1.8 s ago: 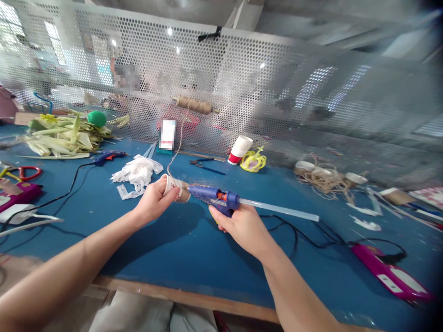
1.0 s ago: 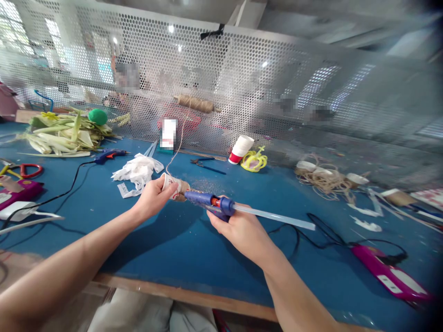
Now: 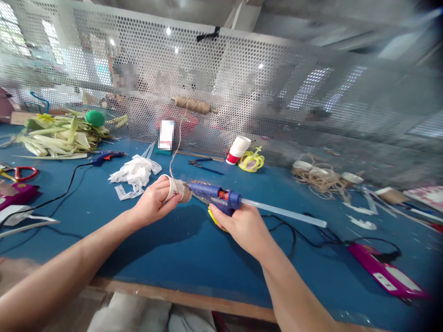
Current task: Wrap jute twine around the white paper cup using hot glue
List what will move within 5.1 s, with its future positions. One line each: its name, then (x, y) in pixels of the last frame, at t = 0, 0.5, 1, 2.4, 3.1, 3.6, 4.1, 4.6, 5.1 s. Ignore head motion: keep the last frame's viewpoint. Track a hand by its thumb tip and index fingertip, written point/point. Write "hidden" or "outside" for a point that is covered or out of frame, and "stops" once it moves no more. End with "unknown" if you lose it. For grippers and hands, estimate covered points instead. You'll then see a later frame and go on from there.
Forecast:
white paper cup partly wrapped in twine: (177, 190) (174, 189) (175, 188) (173, 189) (178, 192) (179, 193) (183, 198) (183, 200) (180, 202)
blue hot glue gun: (219, 196) (214, 199) (213, 200) (207, 206) (218, 197) (230, 172) hidden hidden hidden
jute twine: (176, 150) (176, 150) (176, 150) (176, 150) (176, 150) (176, 150) (176, 150) (199, 154) (201, 156)
left hand: (179, 195)/(176, 205) (176, 186)/(180, 190) (175, 185)/(179, 189) (174, 182)/(174, 192) (178, 192)/(175, 204) (179, 193)/(174, 205) (183, 201)/(176, 212) (186, 191)/(184, 200) (187, 188)/(178, 201)
right hand: (213, 203)/(213, 210) (211, 207)/(212, 215) (211, 208)/(212, 218) (207, 213)/(207, 221) (212, 206)/(217, 218) (229, 175)/(229, 184) (199, 173)/(201, 184) (195, 174)/(195, 176) (196, 178)/(197, 182)

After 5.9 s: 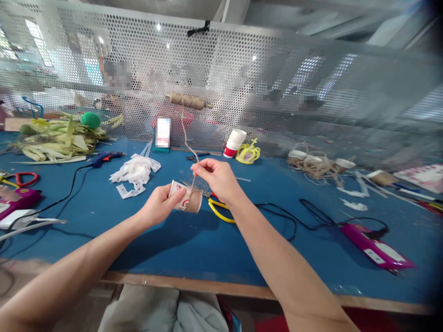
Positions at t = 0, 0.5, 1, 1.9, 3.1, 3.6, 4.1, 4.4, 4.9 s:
white paper cup partly wrapped in twine: (187, 198) (189, 199) (187, 199) (193, 187) (191, 201) (198, 219) (199, 221) (196, 212) (186, 201)
jute twine: (192, 150) (185, 152) (184, 154) (185, 150) (190, 155) (194, 154) (185, 162) (179, 168) (178, 148)
left hand: (189, 189)/(185, 198) (188, 195)/(185, 205) (187, 192)/(185, 200) (198, 197)/(197, 184) (195, 206)/(188, 211) (204, 226)/(193, 239) (198, 218)/(179, 234) (197, 206)/(190, 221) (189, 191)/(190, 201)
right hand: (189, 165)/(193, 172) (186, 174)/(189, 180) (182, 180)/(186, 186) (195, 199)/(200, 177) (192, 182)/(188, 184) (192, 148)/(190, 149) unknown

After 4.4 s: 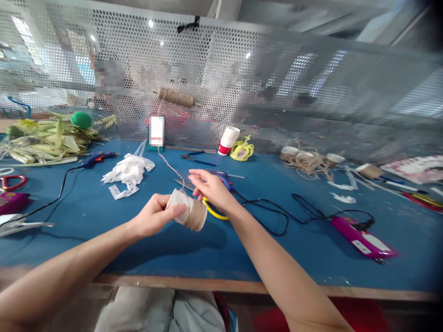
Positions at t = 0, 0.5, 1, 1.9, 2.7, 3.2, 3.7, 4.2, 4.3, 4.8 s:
white paper cup partly wrapped in twine: (188, 210) (179, 199) (172, 188) (169, 182) (172, 185) (161, 176) (171, 189) (171, 188) stops
blue hot glue gun: (223, 178) (223, 178) (223, 178) (223, 178) (223, 178) (223, 178) (220, 174) (213, 179) (206, 186) (199, 191)
jute twine: (170, 166) (166, 145) stops
left hand: (188, 204)/(182, 219) (180, 189)/(183, 199) (169, 176)/(172, 182) (160, 169)/(167, 171) (162, 171)/(169, 173) (155, 165)/(157, 168) (174, 182)/(171, 192) (171, 180)/(169, 191) stops
right hand: (189, 180)/(184, 178) (187, 207)/(186, 191) (191, 188)/(185, 184) (162, 211)/(161, 196) (160, 212)/(159, 207) (195, 197)/(202, 209) (220, 176)/(222, 176) (205, 192)/(208, 196) (201, 196)/(207, 203) (199, 198)/(199, 201)

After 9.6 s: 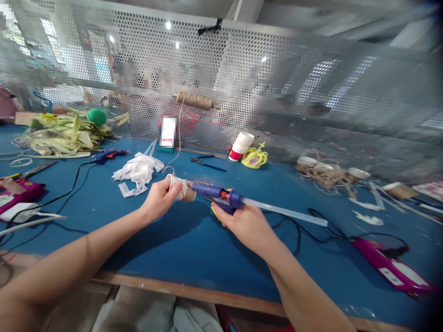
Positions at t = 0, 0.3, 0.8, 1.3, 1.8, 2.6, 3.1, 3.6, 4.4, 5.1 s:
white paper cup partly wrapped in twine: (182, 189) (181, 188) (180, 186) (180, 186) (180, 187) (185, 192) (191, 201) (194, 208) stops
blue hot glue gun: (221, 196) (220, 197) (218, 200) (221, 198) (222, 195) (233, 169) hidden hidden (234, 184) (234, 184)
jute twine: (180, 147) (180, 147) (180, 147) (180, 147) (180, 147) (180, 147) (180, 147) (204, 158) (171, 165) (183, 165)
left hand: (182, 183)/(179, 194) (182, 182)/(180, 193) (179, 179)/(180, 190) (180, 181)/(179, 191) (183, 184)/(181, 194) (183, 189)/(179, 201) (191, 205)/(186, 214) (193, 207)/(189, 217) (195, 208)/(189, 218) (197, 197)/(189, 209)
right hand: (216, 203)/(213, 209) (216, 205)/(212, 208) (214, 206)/(216, 216) (216, 205)/(213, 212) (216, 203)/(210, 206) (228, 174)/(230, 183) (210, 174)/(210, 183) (209, 177)/(201, 184) (193, 190)/(192, 192) (202, 191)/(197, 192)

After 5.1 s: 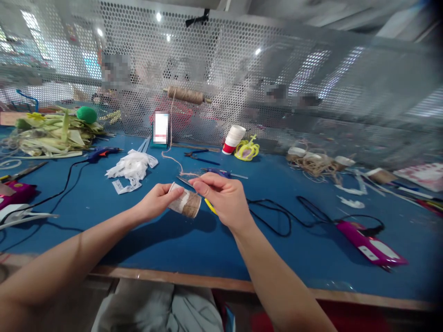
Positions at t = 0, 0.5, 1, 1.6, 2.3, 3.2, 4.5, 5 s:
white paper cup partly wrapped in twine: (186, 201) (189, 203) (189, 203) (180, 191) (173, 185) (175, 186) (172, 181) (172, 180)
blue hot glue gun: (221, 173) (221, 173) (221, 173) (221, 173) (221, 173) (221, 173) (204, 182) (203, 185)
jute twine: (170, 158) (175, 159) (171, 161) (171, 143) stops
left hand: (189, 189)/(182, 201) (189, 194)/(186, 206) (188, 197)/(181, 210) (176, 178)/(177, 189) (173, 171)/(175, 182) (179, 178)/(179, 181) (174, 178)/(179, 181) (172, 176)/(176, 182)
right hand: (192, 182)/(188, 184) (192, 175)/(189, 176) (186, 180)/(186, 182) (195, 169)/(190, 176) (181, 189)/(183, 177) (219, 161)/(215, 162) (200, 192)/(210, 206) (200, 193)/(201, 199)

